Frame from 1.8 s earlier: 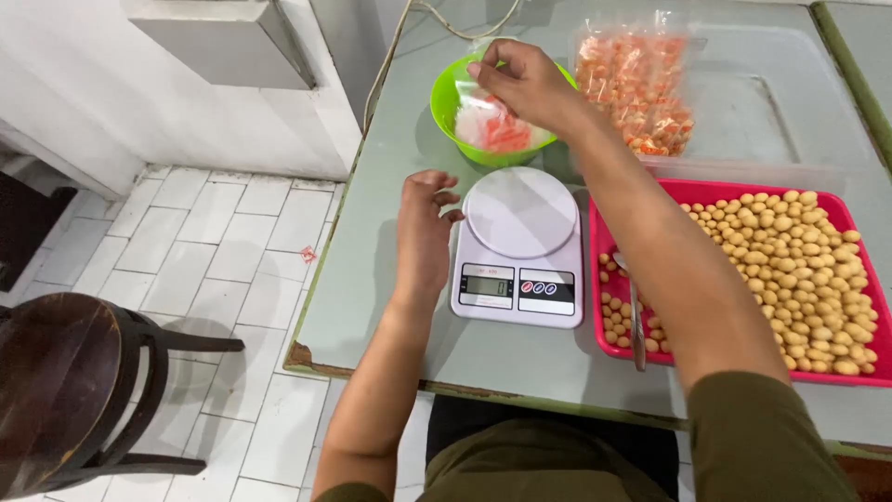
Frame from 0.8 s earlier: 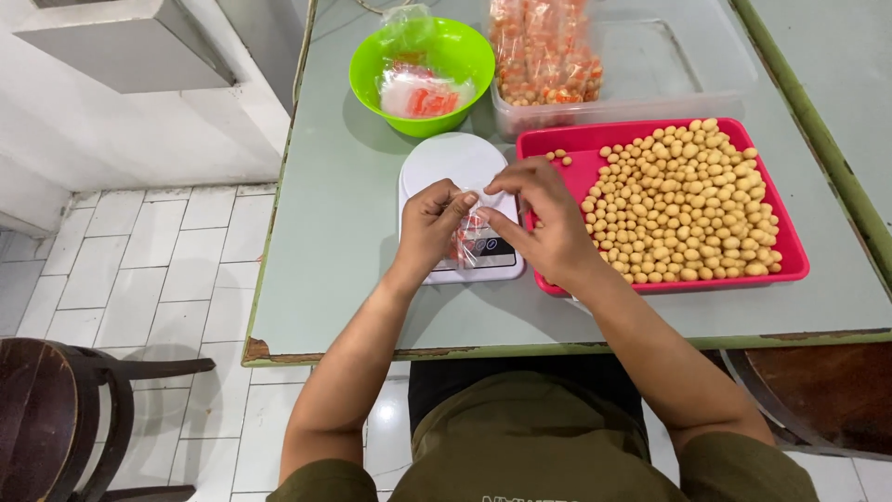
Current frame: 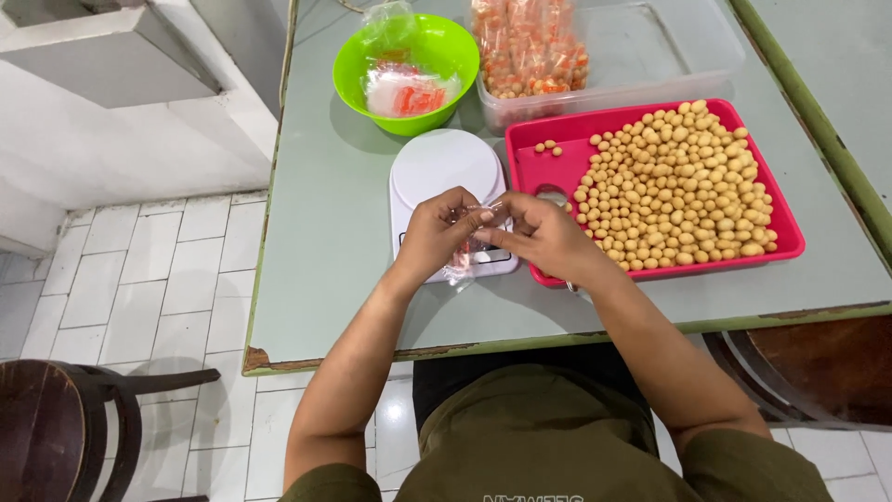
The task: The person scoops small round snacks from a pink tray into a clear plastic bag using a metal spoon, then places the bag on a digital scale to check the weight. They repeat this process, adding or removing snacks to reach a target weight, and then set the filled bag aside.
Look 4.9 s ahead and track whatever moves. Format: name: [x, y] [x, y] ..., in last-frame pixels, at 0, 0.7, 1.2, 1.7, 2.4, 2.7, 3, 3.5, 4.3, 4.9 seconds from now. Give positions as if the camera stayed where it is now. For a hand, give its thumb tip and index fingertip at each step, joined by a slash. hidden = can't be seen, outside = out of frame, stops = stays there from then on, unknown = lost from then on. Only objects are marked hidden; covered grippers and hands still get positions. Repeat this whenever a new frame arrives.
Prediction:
small clear plastic bag: [464, 251] [478, 276] [496, 278] [500, 283] [498, 268] [485, 265] [478, 257] [472, 255] stops
metal spoon: [560, 234] [560, 234] [560, 234] [560, 234] [560, 234] [560, 234] [560, 234] [608, 188] [678, 167] [679, 226]
left hand: [496, 221]/[485, 224] [502, 237]/[498, 243] [501, 315]/[516, 278] [504, 308]/[509, 292] [511, 294]/[523, 260] [491, 288]/[513, 265] [459, 283]/[508, 261] [454, 289]/[507, 249] [449, 278]/[507, 246] [446, 283]/[504, 251]
right hand: [482, 240]/[485, 223] [501, 266]/[476, 268] [509, 297]/[509, 309] [511, 312]/[479, 297] [540, 300]/[500, 269] [605, 268]/[580, 240] [564, 297]/[545, 255] [605, 219]/[592, 214] [696, 174]/[676, 170] [711, 233]/[681, 226]

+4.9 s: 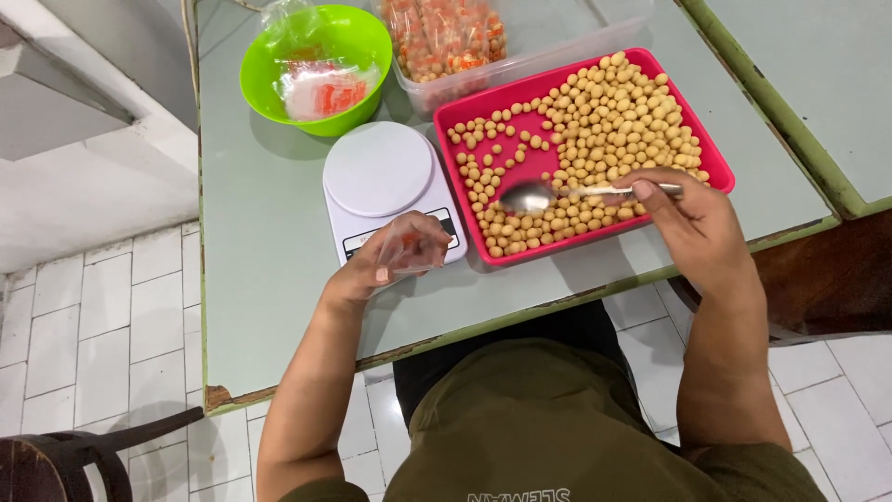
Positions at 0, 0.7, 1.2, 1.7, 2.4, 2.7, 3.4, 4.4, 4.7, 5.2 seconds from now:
small clear plastic bag: [406, 252] [408, 251] [407, 251] [406, 252] [408, 251] [407, 247] [413, 234] [440, 221] stops
metal spoon: [583, 192] [564, 109] [561, 113] [560, 192] [549, 168] [542, 103] [536, 196] [554, 218] [566, 200] [535, 176]
left hand: [386, 284]/[445, 239] [392, 272]/[445, 245] [393, 272]/[444, 244] [393, 276]/[444, 246] [390, 281]/[449, 237] [388, 278]/[447, 236] [415, 265]/[447, 209] [448, 250]/[444, 200] [467, 262]/[449, 201] [469, 254]/[450, 198]
right hand: [638, 187]/[610, 184] [608, 90]/[589, 92] [590, 98]/[575, 104] [597, 174]/[573, 177] [596, 154]/[578, 154] [580, 106]/[561, 103] [585, 196]/[559, 194] [602, 196]/[584, 201] [630, 173]/[613, 183] [596, 136]/[575, 149]

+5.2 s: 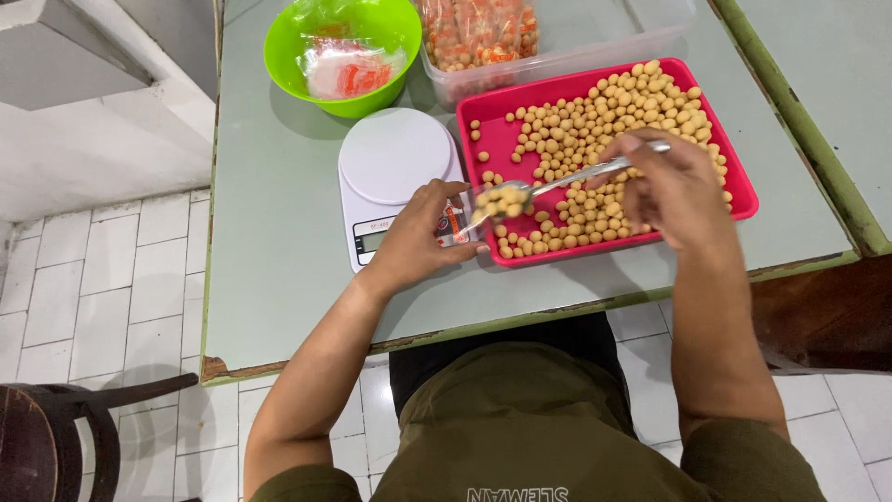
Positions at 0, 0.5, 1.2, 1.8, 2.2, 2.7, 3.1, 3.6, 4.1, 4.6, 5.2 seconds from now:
small clear plastic bag: [457, 220] [446, 217] [435, 207] [444, 212] [452, 215] [458, 219] [454, 222] [452, 224] [447, 218] [431, 222] [435, 196]
metal spoon: [571, 179] [491, 191] [531, 113] [590, 216] [591, 205] [594, 152] [554, 159] [523, 150] [510, 142] [596, 124] [486, 153]
left hand: [484, 251]/[470, 191] [465, 238]/[464, 199] [462, 222]/[452, 186] [468, 226]/[457, 191] [474, 235]/[463, 198] [481, 240]/[467, 210] [479, 238]/[477, 199] [462, 224]/[463, 182] [441, 186]/[480, 184] [426, 184]/[464, 185] [432, 229]/[448, 176]
right hand: [629, 143]/[606, 154] [519, 188]/[496, 181] [561, 102]/[547, 101] [622, 197]/[607, 210] [638, 177]/[623, 193] [656, 113]/[644, 133] [599, 117]/[581, 136] [570, 118]/[545, 128] [565, 124]/[539, 127] [660, 42]/[599, 81] [441, 163]/[429, 157]

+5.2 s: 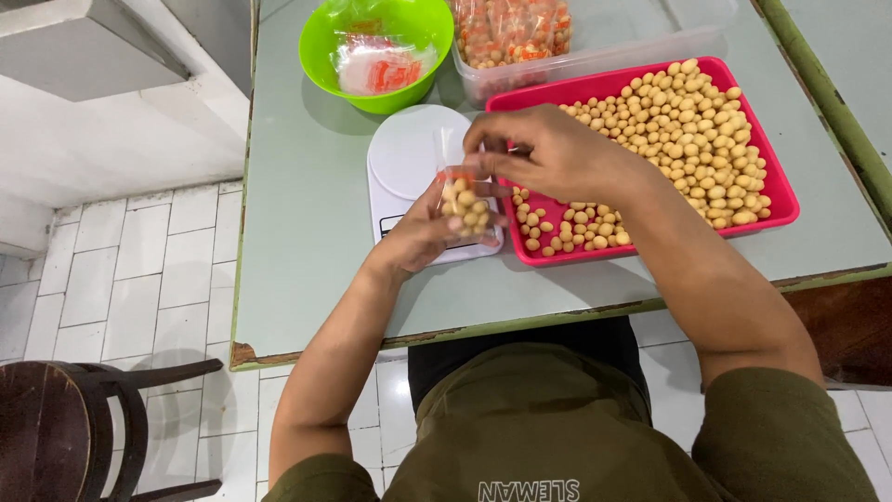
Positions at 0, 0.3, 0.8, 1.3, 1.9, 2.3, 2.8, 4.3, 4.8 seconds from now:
small clear plastic bag: [464, 192] [461, 182] [462, 180] [471, 183] [468, 196] [463, 225] [465, 223] [469, 217] [479, 214]
metal spoon: [519, 151] [536, 145] [544, 140] [556, 136] [570, 151] [580, 161] [593, 175] [614, 216] [652, 183]
left hand: [460, 226]/[477, 173] [486, 223]/[482, 189] [488, 229]/[476, 169] [474, 209]/[485, 187] [456, 230]/[476, 183] [417, 176]/[492, 195] [438, 195]/[499, 191] [452, 185]/[500, 197] [470, 194]/[497, 208]
right hand: [473, 159]/[462, 153] [487, 154]/[477, 152] [495, 153]/[485, 151] [505, 159]/[501, 161] [494, 151]/[485, 151] [481, 198]/[465, 198] [575, 124]/[534, 138] [653, 160]/[633, 201] [725, 114]/[684, 168]

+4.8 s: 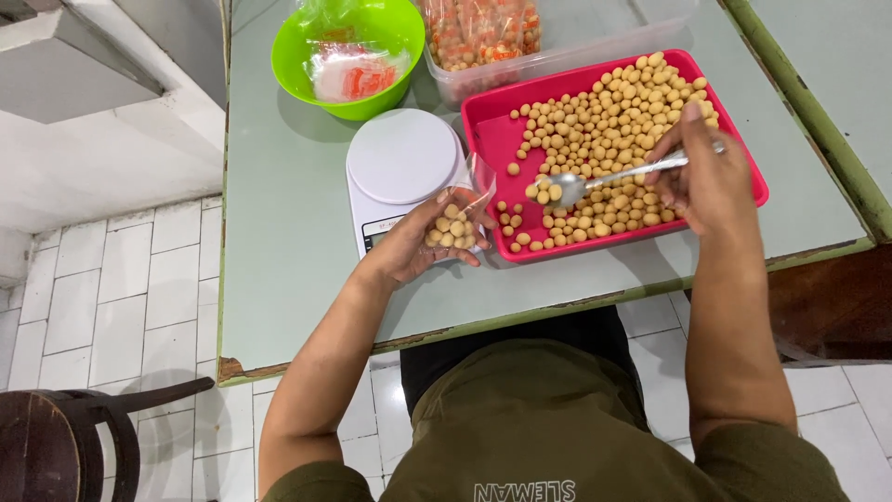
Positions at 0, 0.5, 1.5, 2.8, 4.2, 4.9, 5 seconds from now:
small clear plastic bag: [459, 215] [463, 222] [454, 225] [435, 207] [464, 213] [459, 229] [459, 230]
metal spoon: [624, 174] [588, 135] [520, 163] [581, 210] [594, 187] [524, 189] [524, 188]
left hand: [448, 195]/[476, 208] [460, 200]/[484, 211] [466, 247]/[483, 224] [435, 231]/[463, 190] [468, 234]/[478, 208] [470, 258]/[488, 213] [467, 259]/[484, 222]
right hand: [689, 104]/[654, 159] [643, 36]/[616, 103] [576, 129]/[556, 146] [623, 157]/[596, 209] [673, 135]/[633, 188] [554, 195]/[531, 191] [556, 196]/[532, 180]

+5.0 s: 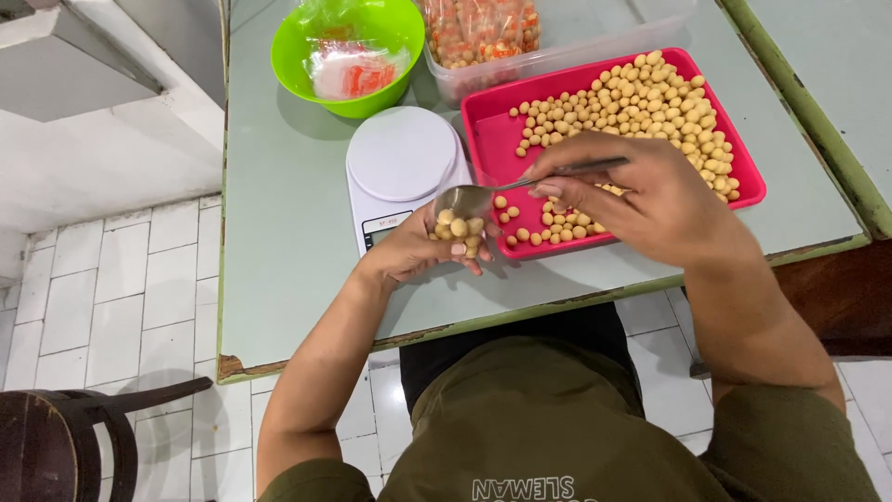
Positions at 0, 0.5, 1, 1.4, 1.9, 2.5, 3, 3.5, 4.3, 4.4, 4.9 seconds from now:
small clear plastic bag: [459, 226] [447, 213] [450, 214] [453, 215] [457, 216] [472, 222] [454, 212] stops
metal spoon: [524, 183] [561, 129] [572, 193] [584, 202] [588, 203] [587, 113] [512, 165] [591, 99] [608, 114] [590, 120] [631, 177]
left hand: [468, 254]/[484, 218] [455, 244]/[472, 205] [453, 246]/[478, 203] [460, 247]/[479, 209] [465, 248]/[477, 206] [476, 245]/[488, 213] [465, 252]/[482, 205] stops
right hand: [556, 190]/[532, 174] [586, 125]/[582, 115] [590, 177]/[585, 173] [612, 191]/[608, 204] [621, 179]/[609, 186] [620, 73]/[619, 72] [585, 197]/[558, 185] [620, 91]/[615, 93] [630, 142]/[619, 132] [616, 153]/[599, 144] [686, 200]/[663, 184]

